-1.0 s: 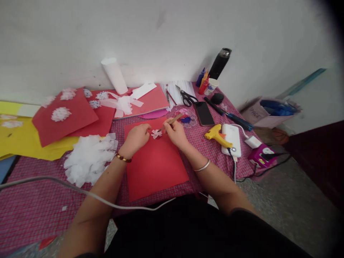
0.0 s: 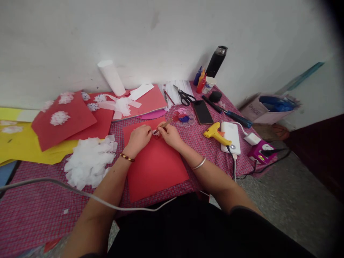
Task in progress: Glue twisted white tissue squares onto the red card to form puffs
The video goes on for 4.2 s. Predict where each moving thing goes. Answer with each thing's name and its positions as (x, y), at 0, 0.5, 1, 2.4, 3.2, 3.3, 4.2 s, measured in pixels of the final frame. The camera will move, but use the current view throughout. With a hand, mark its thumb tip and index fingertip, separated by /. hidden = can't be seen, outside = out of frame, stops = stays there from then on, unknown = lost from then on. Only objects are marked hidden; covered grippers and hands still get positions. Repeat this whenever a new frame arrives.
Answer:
thin wooden-handled brush: (163, 126) (171, 122) (174, 122) (167, 129) (169, 128) (170, 126) (173, 122)
white tissue square: hidden hidden hidden (143, 137) (147, 136) (148, 136) (161, 132)
left hand: (151, 132)/(151, 134) (151, 132)/(152, 133) (107, 158)/(112, 155) (138, 134)/(139, 132) (148, 134)/(144, 133) (150, 135)/(148, 135) (155, 137)/(157, 131)
right hand: (159, 128)/(157, 130) (165, 121)/(166, 125) (168, 121)/(168, 125) (159, 130)/(156, 131) (159, 130)/(158, 130) (160, 128)/(160, 133) (169, 120)/(170, 124)

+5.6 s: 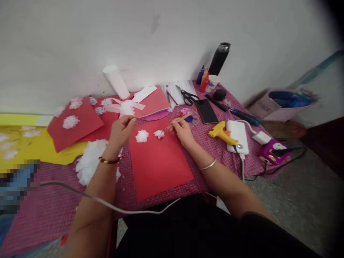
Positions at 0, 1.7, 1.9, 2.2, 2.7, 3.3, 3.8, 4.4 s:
thin wooden-handled brush: (178, 120) (174, 126) (174, 125) (169, 130) (165, 133) (165, 134) (166, 133) (179, 121)
white tissue square: hidden (131, 140) (129, 139) (137, 137) (145, 140) (146, 141) (146, 139) (162, 126)
left hand: (136, 120)/(138, 121) (132, 142)/(135, 138) (132, 140)/(129, 140) (137, 136)/(133, 132) (145, 138)/(142, 139) (146, 137)/(143, 140) (147, 137)/(144, 137) (163, 125)/(160, 127)
right hand: (173, 120)/(173, 123) (166, 126)/(165, 129) (166, 127)/(165, 129) (162, 130)/(160, 131) (158, 134)/(156, 134) (158, 136)/(155, 137) (159, 134)/(156, 134) (173, 119)/(172, 120)

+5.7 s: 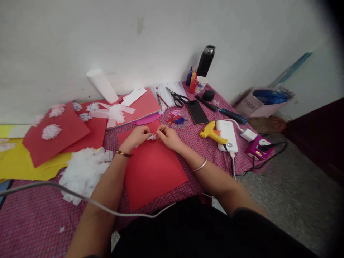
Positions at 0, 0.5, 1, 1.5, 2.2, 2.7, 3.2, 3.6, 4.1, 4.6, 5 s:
thin wooden-handled brush: (161, 131) (170, 124) (166, 129) (168, 128) (157, 137) (162, 132) (168, 128) (169, 126) (168, 124) (168, 124) (164, 126)
white tissue square: hidden hidden (101, 157) (106, 150) (138, 146) (141, 144) (150, 136) (153, 133) (158, 135) (155, 136) (153, 135)
left hand: (150, 135)/(149, 137) (151, 133)/(150, 136) (97, 158)/(103, 154) (106, 148)/(105, 151) (140, 144)/(138, 144) (141, 145)/(141, 141) (148, 139)/(148, 135) (149, 133)/(152, 132) (150, 141)/(156, 140) (153, 135)/(151, 139) (153, 136)/(151, 140)
right hand: (157, 132)/(157, 133) (162, 125)/(163, 128) (160, 127)/(162, 131) (158, 127)/(161, 131) (149, 139)/(149, 140) (156, 132)/(152, 134) (158, 127)/(157, 136) (160, 125)/(159, 129) (163, 124)/(164, 128) (160, 128)/(160, 130) (158, 131)/(157, 133)

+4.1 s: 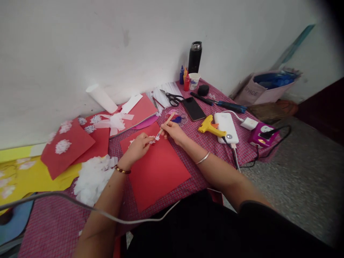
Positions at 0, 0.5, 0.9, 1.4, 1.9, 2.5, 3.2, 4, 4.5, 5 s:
thin wooden-handled brush: (166, 125) (165, 125) (162, 127) (168, 124) (163, 129) (162, 129) (156, 138) stops
white tissue square: hidden hidden hidden hidden hidden (105, 161) (130, 156) (135, 150) (137, 149) (138, 149)
left hand: (151, 143)/(157, 142) (153, 138)/(152, 141) (153, 138)/(152, 142) (152, 137)/(153, 143) (105, 163)/(110, 159) (104, 164)/(105, 165) (132, 159)/(129, 154) (131, 150)/(133, 149) (137, 148)/(135, 148) (138, 145)/(137, 145)
right hand: (160, 125)/(162, 129) (158, 130)/(158, 132) (157, 132)/(156, 135) (161, 126)/(161, 129) (155, 132)/(157, 135) (155, 133)/(157, 135) (148, 141)/(147, 143) (146, 143)/(145, 143) stops

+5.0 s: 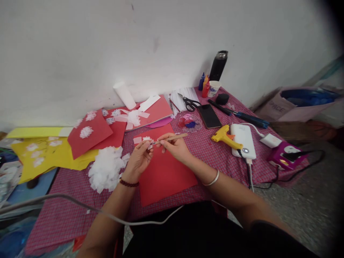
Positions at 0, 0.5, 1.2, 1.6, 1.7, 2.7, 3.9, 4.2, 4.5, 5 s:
thin wooden-handled brush: (170, 139) (174, 134) (180, 127) (184, 126) (184, 127) (180, 129) (174, 136) (173, 136) (173, 137) (174, 134)
white tissue square: (150, 146) (160, 142) (165, 130) (170, 133) (170, 133) (164, 138) hidden hidden hidden hidden
white tissue square: (137, 140) (137, 140) (137, 140) (137, 140) (137, 140) (137, 140) (151, 143) (151, 142) (150, 140) (155, 144)
left hand: (151, 142)/(150, 142) (156, 145)/(155, 141) (163, 135)/(163, 130) (166, 140)/(167, 141) (164, 138)/(164, 141) (162, 136)/(162, 138) (150, 143)/(148, 144) (149, 141)/(150, 143) (149, 139)/(149, 139) (155, 144)/(154, 142)
right hand: (160, 142)/(159, 141) (165, 135)/(162, 136) (177, 124)/(175, 127) (179, 124)/(179, 127) (178, 125)/(177, 128) (174, 129)/(173, 132) (165, 136)/(163, 138) (165, 136)/(163, 138) (165, 136)/(163, 138) (167, 132)/(163, 138)

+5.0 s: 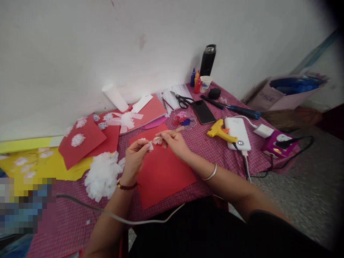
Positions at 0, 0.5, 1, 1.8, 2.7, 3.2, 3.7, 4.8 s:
thin wooden-handled brush: (169, 134) (172, 130) (176, 129) (171, 131) (175, 130) (173, 131) (170, 133) (160, 147)
white tissue square: (150, 146) (155, 138) (162, 133) (160, 139) hidden hidden hidden hidden
white tissue square: hidden hidden hidden hidden hidden (123, 162) (140, 151) (145, 157)
left hand: (150, 146)/(149, 144) (154, 138)/(153, 137) (162, 135)/(159, 132) (158, 138)/(156, 142) (124, 133)/(128, 131) (122, 163)/(123, 166) (142, 153)/(140, 154) (143, 153)/(144, 157)
right hand: (161, 133)/(157, 139) (164, 130)/(163, 132) (168, 125)/(169, 130) (163, 134)/(163, 138) (168, 128)/(169, 132) (167, 131)/(167, 134) (161, 135)/(161, 137) (152, 152)/(154, 154)

